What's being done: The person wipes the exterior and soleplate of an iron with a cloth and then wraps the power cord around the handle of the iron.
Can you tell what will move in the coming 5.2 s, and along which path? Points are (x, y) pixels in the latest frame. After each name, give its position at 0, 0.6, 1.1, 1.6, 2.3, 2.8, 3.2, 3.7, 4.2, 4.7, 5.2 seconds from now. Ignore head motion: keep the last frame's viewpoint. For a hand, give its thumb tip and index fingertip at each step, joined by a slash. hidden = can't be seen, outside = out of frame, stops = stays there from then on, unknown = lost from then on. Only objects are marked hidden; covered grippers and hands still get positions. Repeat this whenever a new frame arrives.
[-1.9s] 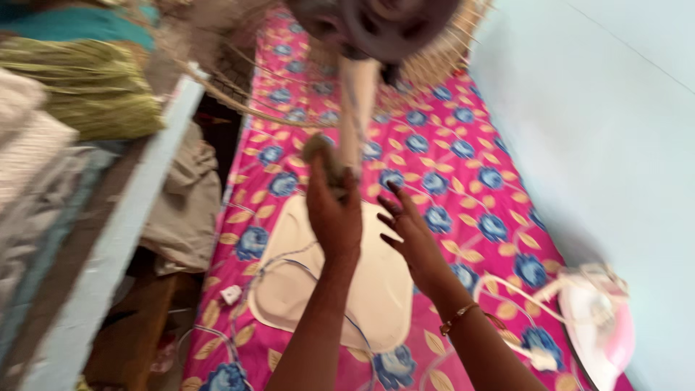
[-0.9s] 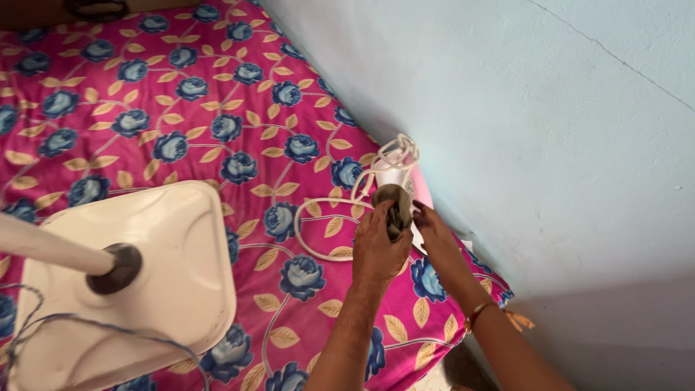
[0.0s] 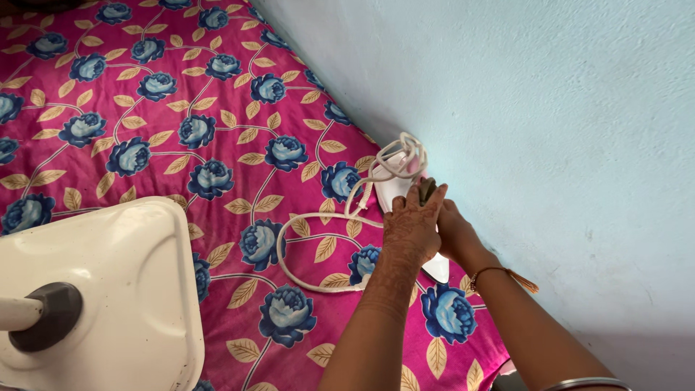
olive green cloth: (427, 190) (412, 216) (366, 260) (344, 284) (349, 302) (366, 279) (339, 289) (345, 294) (320, 381) (317, 365) (335, 362)
pink and white iron: (415, 215) (393, 240) (354, 271) (329, 292) (320, 301) (321, 322) stops
white iron power cord with plug: (326, 216) (326, 216) (326, 216) (326, 216) (326, 216) (326, 216) (326, 216) (263, 325) outside outside outside
left hand: (425, 240)/(444, 185) (409, 257)/(429, 211) (362, 295)/(384, 253) (345, 315)/(360, 273) (331, 295)/(344, 266) (350, 270)/(355, 247) (284, 341)/(243, 335) outside outside outside outside
right hand: (426, 234)/(428, 197) (409, 254)/(416, 224) (386, 294)/(377, 260) (373, 313)/(351, 268) (356, 315)/(350, 278) (378, 296)/(370, 265) (357, 297)/(353, 273) (362, 298)/(358, 275) outside/(332, 369) (307, 390)/(317, 351) (337, 388)/(331, 352)

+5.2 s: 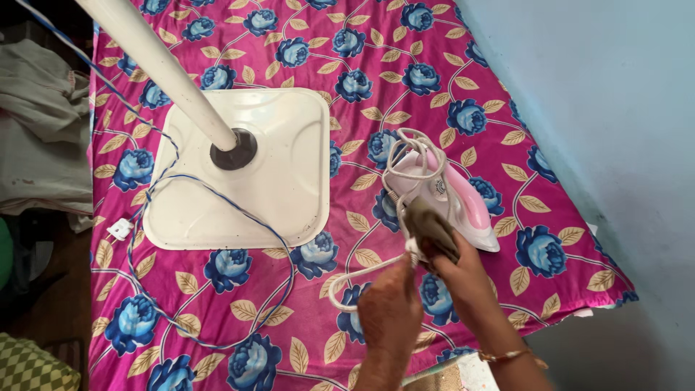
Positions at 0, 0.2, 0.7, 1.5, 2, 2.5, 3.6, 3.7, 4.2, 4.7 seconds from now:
olive green cloth: (430, 230) (426, 224) (426, 214) (432, 210) (416, 222) (410, 219) (385, 236) (378, 240) (381, 245) (372, 245)
white iron power cord with plug: (380, 265) (379, 265) (376, 262) (408, 254) (346, 252) (401, 268) (363, 283) (363, 291) stops
left hand: (411, 273)/(408, 255) (408, 273)/(406, 254) (409, 263)/(406, 247) (410, 248)/(388, 222) (406, 251)/(406, 227) (394, 225)/(400, 217) (363, 204)/(371, 208) (353, 211)/(363, 210) (354, 196)/(357, 191) (327, 175)/(337, 188)
right hand: (430, 246)/(426, 225) (432, 242)/(424, 223) (427, 229)/(423, 218) (431, 228)/(428, 213) (416, 242)/(416, 221) (411, 246)/(414, 210) (378, 267)/(377, 259) (377, 272)/(373, 264) (381, 275)/(374, 260) (372, 268)/(365, 260)

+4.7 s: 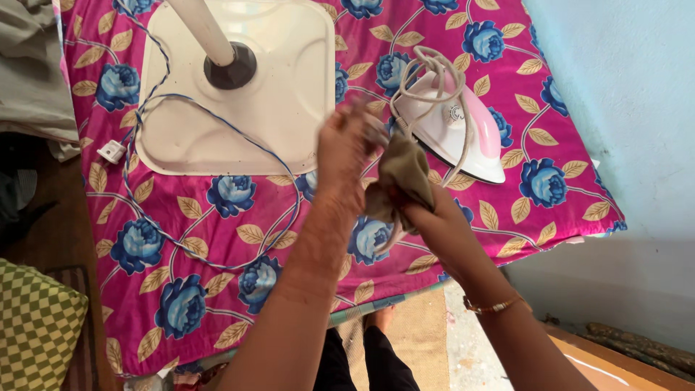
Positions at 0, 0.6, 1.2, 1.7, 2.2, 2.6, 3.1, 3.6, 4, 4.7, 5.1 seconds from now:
olive green cloth: (401, 178) (402, 178) (382, 186) (384, 188) (380, 191) (389, 197) (374, 209) (370, 226) (395, 223) (389, 213) (391, 223)
white iron power cord with plug: (397, 223) (376, 144) (354, 146) (358, 149) (351, 155) (361, 160) (339, 182) (344, 193) (347, 199) (331, 218) (411, 155)
left hand: (359, 97)/(368, 114) (307, 94)/(324, 105) (347, 129)/(340, 109) (343, 119)/(339, 100) (336, 127)/(322, 107) (350, 137)/(340, 115) (332, 157)/(324, 136) (351, 200)/(348, 171) (358, 190)/(358, 172) (292, 207)/(292, 196) (360, 248)/(357, 230)
right hand: (400, 201)/(391, 194) (401, 202)/(390, 195) (383, 215)/(375, 204) (384, 211)/(375, 201) (387, 217)/(376, 213) (389, 221)/(382, 219) (381, 240)/(368, 218) (385, 250)/(374, 217) (404, 247)/(395, 222) (418, 227)/(403, 199) (418, 225)/(402, 193)

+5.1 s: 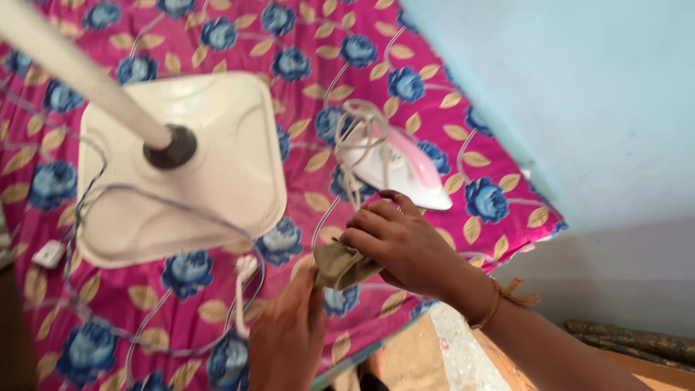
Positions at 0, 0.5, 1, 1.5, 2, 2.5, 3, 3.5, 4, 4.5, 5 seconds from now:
olive green cloth: (342, 264) (357, 245) (366, 226) (358, 224) (345, 244) (344, 220) (346, 182) (353, 147) (335, 165) (277, 170) (393, 225)
white iron power cord with plug: (350, 195) (363, 179) (346, 265) (359, 267) (343, 286) (340, 266) (344, 243) (365, 228) (359, 237) (332, 230) (454, 279)
left hand: (319, 294)/(314, 275) (336, 275)/(333, 254) (347, 285)/(335, 257) (356, 304)/(352, 280) (346, 317)/(337, 303) (338, 305)/(339, 302) (341, 291)/(343, 283) (360, 331)/(359, 318) (372, 349)/(378, 342) (371, 319)/(381, 315) outside
right hand: (368, 260)/(346, 234) (376, 237)/(355, 221) (380, 221)/(361, 204) (371, 225)/(350, 204) (362, 242)/(339, 227) (362, 219)/(339, 202) (357, 188)/(345, 171) (351, 154)/(354, 139) (336, 170)/(337, 152) (284, 168)/(272, 165) (394, 238)/(387, 220)

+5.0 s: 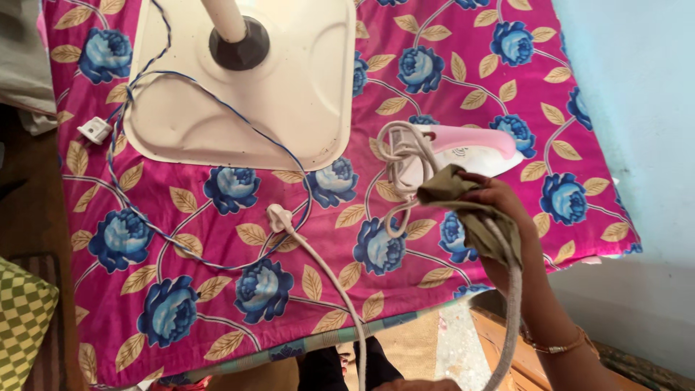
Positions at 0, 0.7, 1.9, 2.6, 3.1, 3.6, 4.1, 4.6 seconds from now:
olive green cloth: (467, 204) (430, 256) (458, 185) (457, 186) (439, 174) (456, 167) (405, 141) (430, 192)
white iron power cord with plug: (513, 277) (427, 280) (428, 239) (417, 166) (409, 175) (414, 185) (419, 217) (419, 207)
left hand: outside/(455, 389) (416, 326)/(407, 308) (436, 151)/(442, 162) (430, 188)/(418, 194) (414, 198)/(401, 203) (385, 166)/(392, 148) (410, 199)/(416, 191) (396, 152)/(400, 164)
right hand: (463, 218)/(461, 197) (451, 260)/(436, 246) (448, 191)/(432, 185) (451, 179)/(434, 179) (430, 174)/(420, 178) (448, 173)/(436, 176) (410, 166)/(413, 161) (462, 204)/(444, 172)

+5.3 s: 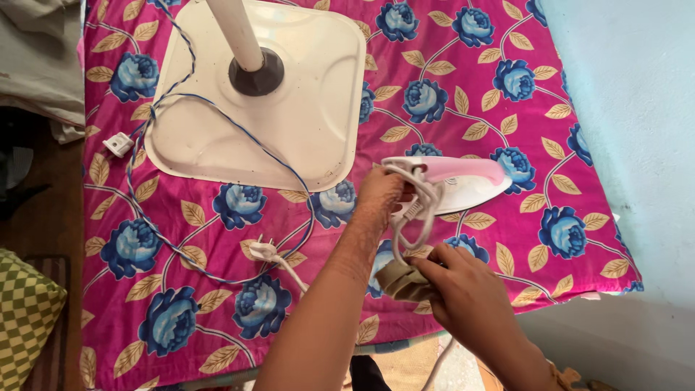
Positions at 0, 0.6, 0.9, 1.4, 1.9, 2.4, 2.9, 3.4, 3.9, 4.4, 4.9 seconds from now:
olive green cloth: (404, 279) (413, 266) (449, 213) (430, 217) (429, 205) (460, 179) (521, 231) (393, 262) (393, 238) (390, 250) (360, 204)
white iron power cord with plug: (410, 228) (403, 219) (389, 231) (385, 230) (395, 229) (400, 235) (380, 281) (386, 298) (375, 256) (374, 261) (380, 280)
left hand: (406, 173)/(414, 174) (401, 203)/(399, 191) (381, 226)/(388, 199) (391, 221)/(396, 201) (385, 214)/(392, 217) (381, 274)/(386, 251) (361, 348)/(375, 311) (377, 365)/(395, 321) (376, 345)/(390, 312) (362, 231)/(370, 250) (391, 275)/(386, 259)
right hand: (434, 292)/(415, 260) (433, 286)/(423, 252) (430, 233)/(426, 232) (424, 218)/(417, 211) (410, 229)/(417, 216) (432, 196)/(447, 189) (503, 228)/(495, 217) (390, 282)/(383, 257) (384, 263)/(378, 246) (388, 272)/(384, 261) (360, 226)/(366, 218)

